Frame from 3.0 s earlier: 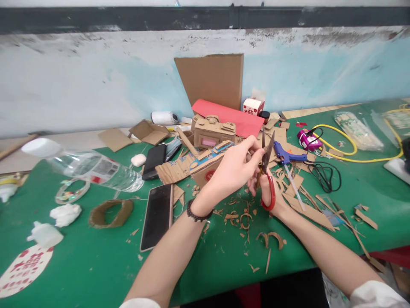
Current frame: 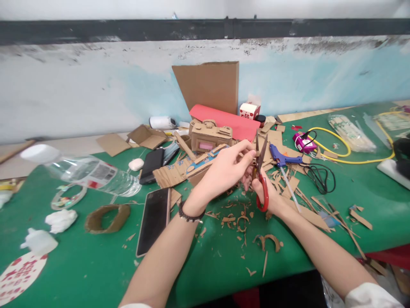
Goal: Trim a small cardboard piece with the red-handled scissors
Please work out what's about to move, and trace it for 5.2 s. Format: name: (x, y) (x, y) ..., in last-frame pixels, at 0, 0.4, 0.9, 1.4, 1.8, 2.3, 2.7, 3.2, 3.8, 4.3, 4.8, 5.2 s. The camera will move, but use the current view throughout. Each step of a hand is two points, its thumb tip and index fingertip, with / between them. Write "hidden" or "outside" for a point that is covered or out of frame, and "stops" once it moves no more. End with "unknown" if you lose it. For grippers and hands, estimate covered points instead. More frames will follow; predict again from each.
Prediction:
red-handled scissors: (259, 170) (282, 161) (290, 155) (267, 167) (263, 168) (262, 170) (261, 170) (263, 171) (253, 174) (252, 175) (253, 174) (260, 170)
tiny cardboard piece: (256, 155) (260, 164) (263, 165) (262, 153) (261, 151) (262, 154) (261, 153) (262, 153) (247, 156) (247, 156) (249, 158) (259, 154)
left hand: (259, 153)/(256, 160) (261, 163)/(259, 172) (263, 165)/(271, 155) (263, 150)/(260, 147) (264, 150)/(258, 150) (267, 151)/(259, 156) (264, 152)/(258, 156) (266, 152)/(259, 156) (249, 156)/(244, 159) (249, 155)/(244, 158) (252, 157)/(247, 159) (259, 155)/(257, 162)
right hand: (251, 178)/(246, 173) (263, 165)/(261, 163) (267, 159)/(267, 161) (254, 173)/(250, 165) (250, 174)/(247, 166) (249, 173)/(247, 168) (250, 172)/(246, 165) (252, 172)/(248, 174) (242, 179)/(250, 186) (246, 180)/(243, 181) (244, 179)/(246, 183) (250, 175)/(247, 179)

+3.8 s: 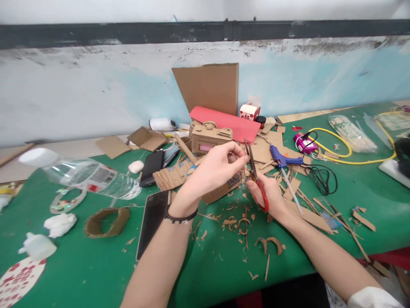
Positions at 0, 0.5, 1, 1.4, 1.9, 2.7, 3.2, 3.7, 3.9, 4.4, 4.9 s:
red-handled scissors: (254, 175) (254, 177) (254, 176) (261, 171) (256, 175) (256, 173) (259, 172) (277, 167) (280, 167) (278, 167) (262, 171)
tiny cardboard piece: (249, 158) (249, 158) (250, 160) (260, 156) (251, 159) (252, 154) (256, 155) (257, 167) (258, 169) (260, 171) (258, 154)
left hand: (250, 158)/(245, 161) (251, 157)/(245, 160) (253, 159)/(248, 161) (261, 156)/(258, 164) (254, 159)/(249, 167) (253, 154)/(249, 163) (256, 155)/(254, 163) (257, 165)/(254, 172) (261, 169)/(258, 177) (262, 171)/(259, 175) (261, 154)/(256, 159)
right hand: (244, 181)/(251, 188) (247, 182)/(244, 183) (245, 181)/(247, 185) (251, 176)/(248, 180) (248, 181)/(247, 184) (248, 180)/(249, 185) (250, 178)/(251, 184) (259, 170)/(257, 170) (260, 169)/(260, 172) (260, 169)/(260, 173) (252, 177)/(249, 177)

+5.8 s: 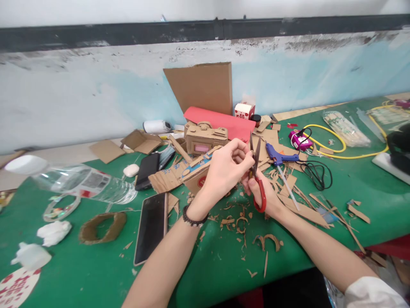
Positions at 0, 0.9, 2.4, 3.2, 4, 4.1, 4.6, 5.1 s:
red-handled scissors: (255, 174) (256, 174) (249, 178) (251, 175) (285, 159) (285, 159) (286, 155) (281, 158)
tiny cardboard piece: (253, 157) (253, 154) (241, 158) (240, 156) (263, 160) (263, 161) (265, 162) (192, 212)
left hand: (252, 155)/(249, 157) (257, 153)/(253, 157) (241, 158)/(238, 165) (241, 155)/(239, 158) (262, 162)/(266, 158) (263, 163)/(267, 161) (265, 163)/(264, 160) (191, 216)/(192, 212)
right hand: (246, 179)/(243, 178) (247, 176)/(242, 175) (239, 183)/(244, 183) (241, 179)/(250, 183) (261, 163)/(261, 165) (262, 161)/(262, 164) (271, 155)/(265, 166) (269, 155)/(265, 163)

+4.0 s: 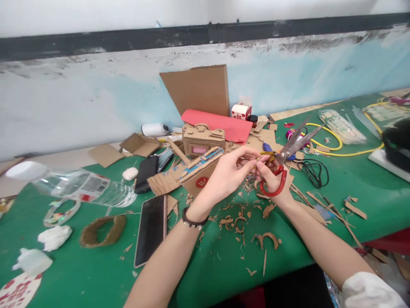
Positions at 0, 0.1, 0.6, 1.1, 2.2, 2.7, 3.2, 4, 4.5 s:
red-handled scissors: (280, 158) (280, 158) (282, 154) (276, 157) (276, 155) (290, 150) (282, 152) (266, 155) (265, 157)
tiny cardboard piece: (258, 160) (259, 161) (260, 161) (191, 213) hidden hidden hidden hidden hidden
left hand: (258, 162)/(261, 158) (259, 163)/(262, 160) (261, 163)/(260, 160) (190, 217)/(191, 213) (181, 200)/(182, 200) (209, 210)/(211, 205) (245, 176)/(244, 173) (250, 180)/(246, 171) (249, 180)/(248, 173)
right hand: (257, 162)/(257, 164) (258, 161)/(258, 164) (266, 154)/(262, 165) (265, 155)/(262, 163) (264, 154)/(264, 159) (277, 146)/(275, 153) (270, 149)/(269, 155) (256, 157)/(259, 159) (255, 161)/(262, 159)

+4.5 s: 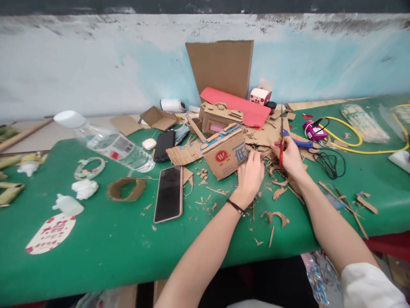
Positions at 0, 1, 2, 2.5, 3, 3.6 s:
red-handled scissors: (282, 142) (286, 139) (271, 152) (259, 159) (257, 161) (255, 163)
narrow cardboard strip: hidden (265, 147) (251, 135) (240, 131) (234, 132) (231, 144)
left hand: (263, 162)/(262, 156) (260, 152)/(256, 153) (245, 139)/(243, 141) (247, 139)/(242, 138) (245, 139)/(238, 138) (249, 141)/(238, 145)
right hand: (271, 145)/(277, 144) (269, 146)/(271, 149) (263, 159)/(256, 159) (248, 168)/(246, 162) (251, 171)/(246, 166) (249, 171)/(244, 169)

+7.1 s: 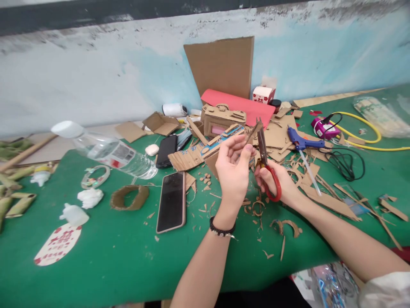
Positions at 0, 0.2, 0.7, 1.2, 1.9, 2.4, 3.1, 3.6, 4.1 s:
narrow cardboard strip: (253, 133) (250, 132) (264, 142) (256, 144) (254, 146) stops
left hand: (253, 144)/(244, 137) (251, 143)/(244, 140) (261, 149)/(257, 146) (256, 149)/(254, 143) (253, 147)/(252, 145) (255, 148)/(252, 145) (253, 147)/(251, 146) stops
right hand: (258, 170)/(256, 173) (256, 177)/(251, 172) (257, 171)/(253, 172) (255, 171)/(254, 174) (251, 174)/(252, 172) (250, 173)/(254, 179) (251, 175)/(250, 165) (251, 175)/(250, 169) (251, 174)/(253, 173)

